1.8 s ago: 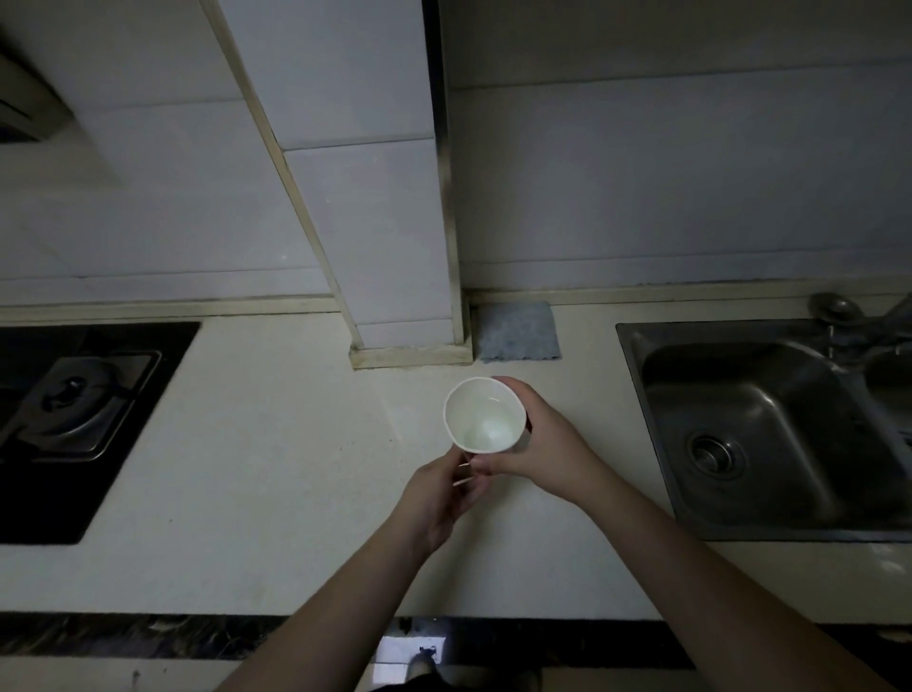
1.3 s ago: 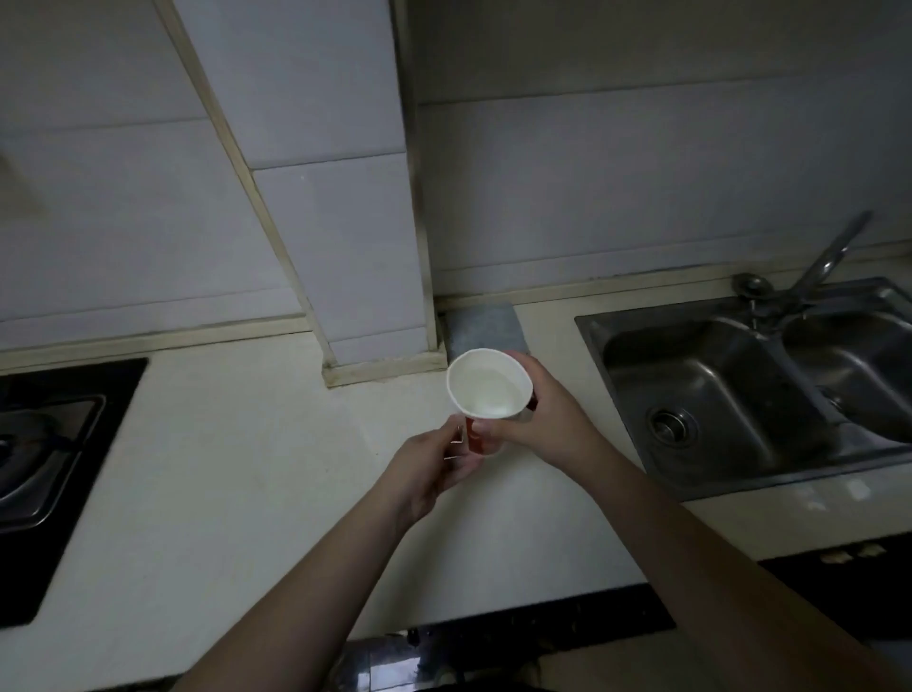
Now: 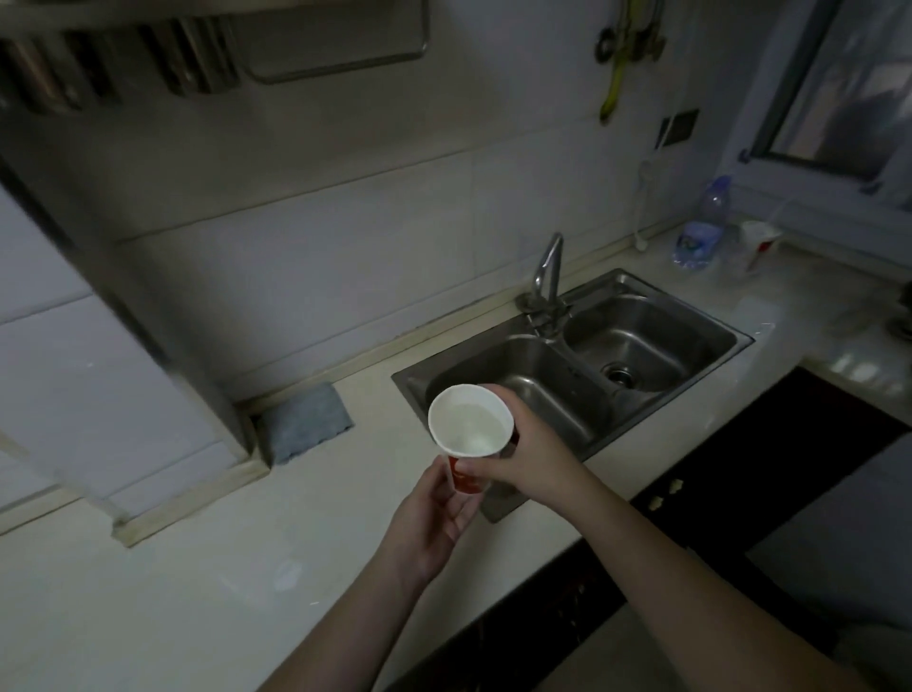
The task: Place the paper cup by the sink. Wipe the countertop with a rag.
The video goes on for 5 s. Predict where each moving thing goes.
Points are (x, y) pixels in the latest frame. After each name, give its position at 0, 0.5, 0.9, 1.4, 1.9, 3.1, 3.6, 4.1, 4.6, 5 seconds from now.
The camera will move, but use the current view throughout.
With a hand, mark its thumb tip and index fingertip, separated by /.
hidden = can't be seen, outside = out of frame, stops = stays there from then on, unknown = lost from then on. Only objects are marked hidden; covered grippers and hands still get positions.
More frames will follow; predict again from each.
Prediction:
red and white paper cup: (470, 435) (638, 385) (744, 351) (793, 317) (791, 298) (724, 293) (732, 287) (736, 286) (729, 292) (729, 292)
left hand: (452, 461)/(468, 459) (640, 405)/(650, 412) (741, 365)/(755, 375) (780, 320)/(793, 330) (768, 296)/(778, 305) (718, 294)/(726, 298) unknown
right hand: (453, 469)/(472, 389) (662, 394)/(671, 334) (777, 344)/(794, 297) (807, 300)/(836, 263) (798, 274)/(822, 248) (748, 268)/(753, 252) (747, 273)/(749, 262) (754, 276)/(755, 260) (754, 299)/(753, 295) (731, 308)/(731, 305)

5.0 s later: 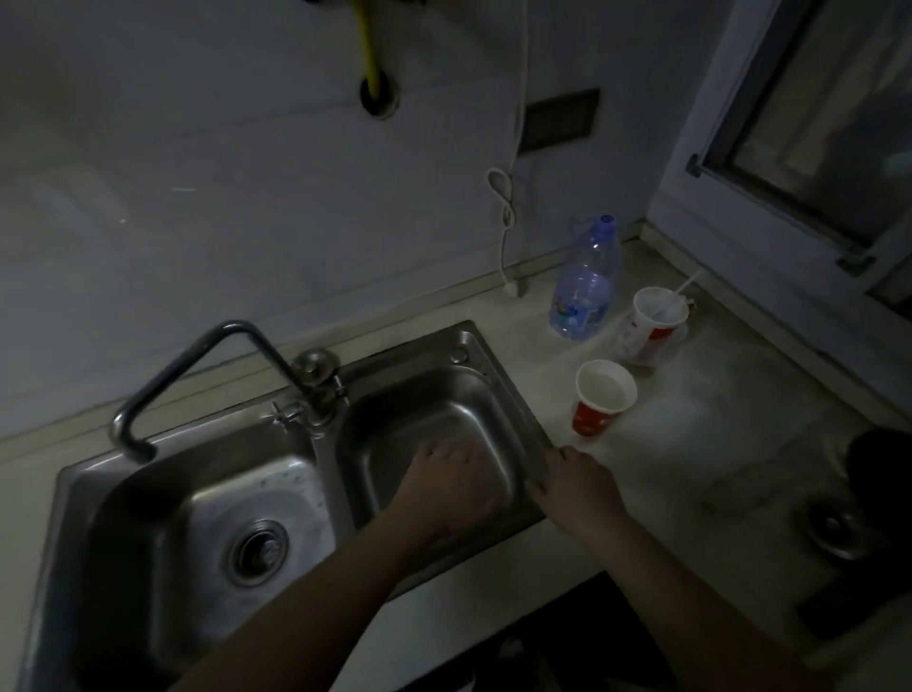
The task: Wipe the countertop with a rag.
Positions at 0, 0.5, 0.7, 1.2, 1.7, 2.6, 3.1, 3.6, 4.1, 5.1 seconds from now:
left hand: (502, 489)/(484, 445) (256, 661)/(253, 570) outside/(91, 664) outside outside outside outside outside outside outside
right hand: (525, 474)/(543, 456) (299, 618)/(316, 546) outside/(160, 614) outside outside outside outside outside outside outside

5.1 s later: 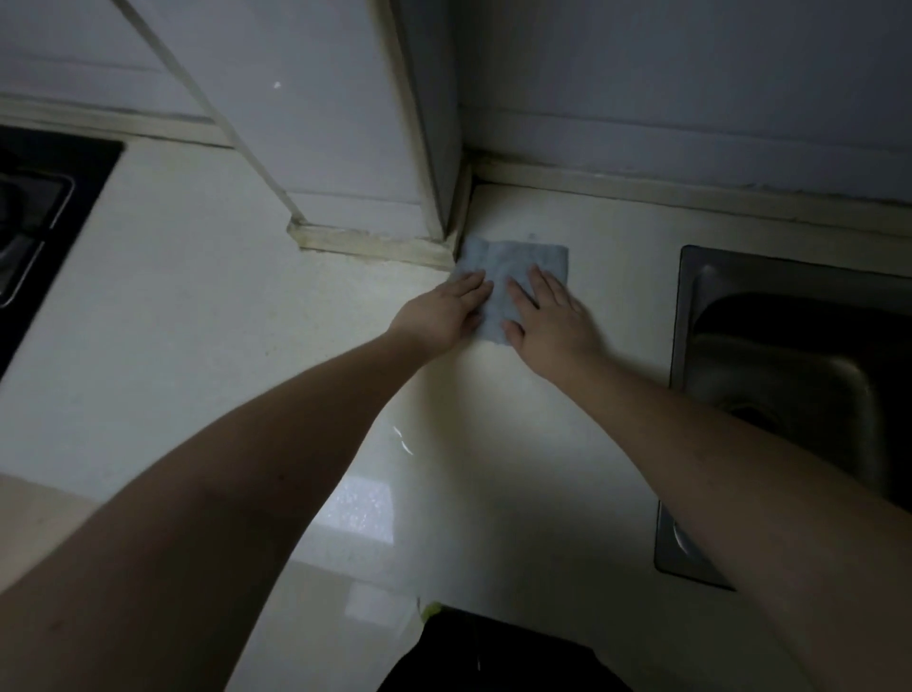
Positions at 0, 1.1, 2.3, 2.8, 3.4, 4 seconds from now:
blue-grey rag: (507, 285) (372, 347) (372, 388) (414, 420) (485, 431) (570, 430)
left hand: (482, 312)/(485, 275) (352, 395)/(346, 359) (374, 437)/(358, 401) (433, 472)/(409, 440) (514, 497)/(486, 461) (603, 500)/(583, 455)
right hand: (506, 316)/(514, 271) (413, 359)/(385, 325) (406, 378)/(373, 348) (438, 390)/(401, 381) (496, 415)/(467, 404) (591, 407)/(561, 408)

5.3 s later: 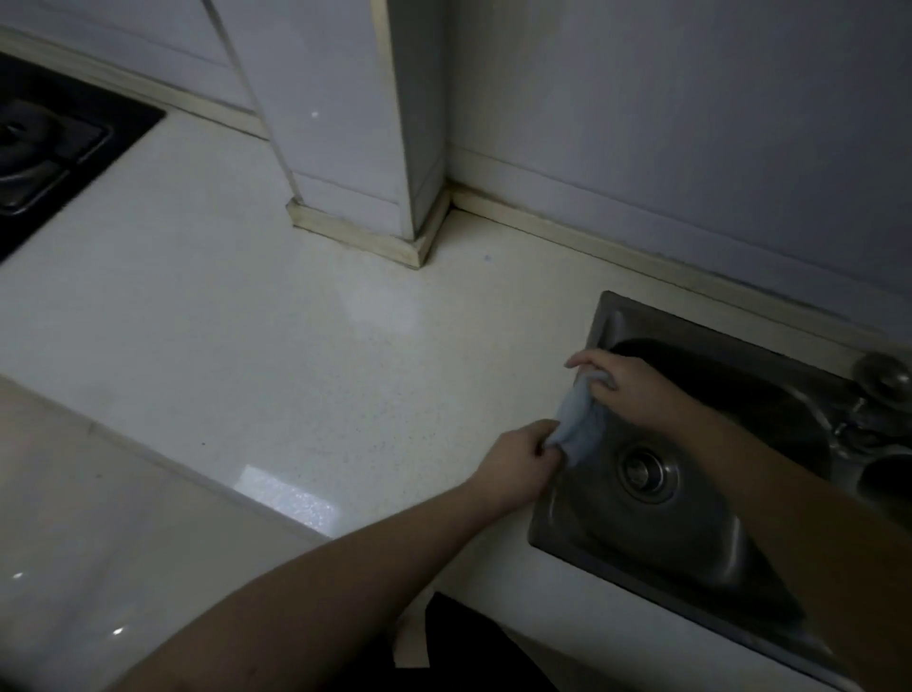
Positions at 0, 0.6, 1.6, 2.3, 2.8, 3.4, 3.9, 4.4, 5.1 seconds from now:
blue-grey rag: (579, 421) (359, 389) (440, 400) (558, 440) (571, 450) (513, 455) (399, 462) (443, 337) (492, 245)
left hand: (556, 444)/(564, 433) (331, 400)/(322, 396) (437, 447)/(425, 414) (541, 493)/(543, 452) (529, 511)/(547, 472) (467, 455)/(472, 444) (370, 493)/(373, 450) (419, 343)/(426, 319) (468, 252)/(478, 222)
right hand: (590, 382)/(565, 368) (360, 343)/(356, 336) (452, 377)/(424, 371) (569, 424)/(556, 411) (586, 436)/(570, 424) (532, 470)/(527, 454) (400, 513)/(413, 484) (443, 405)/(461, 366) (496, 270)/(502, 239)

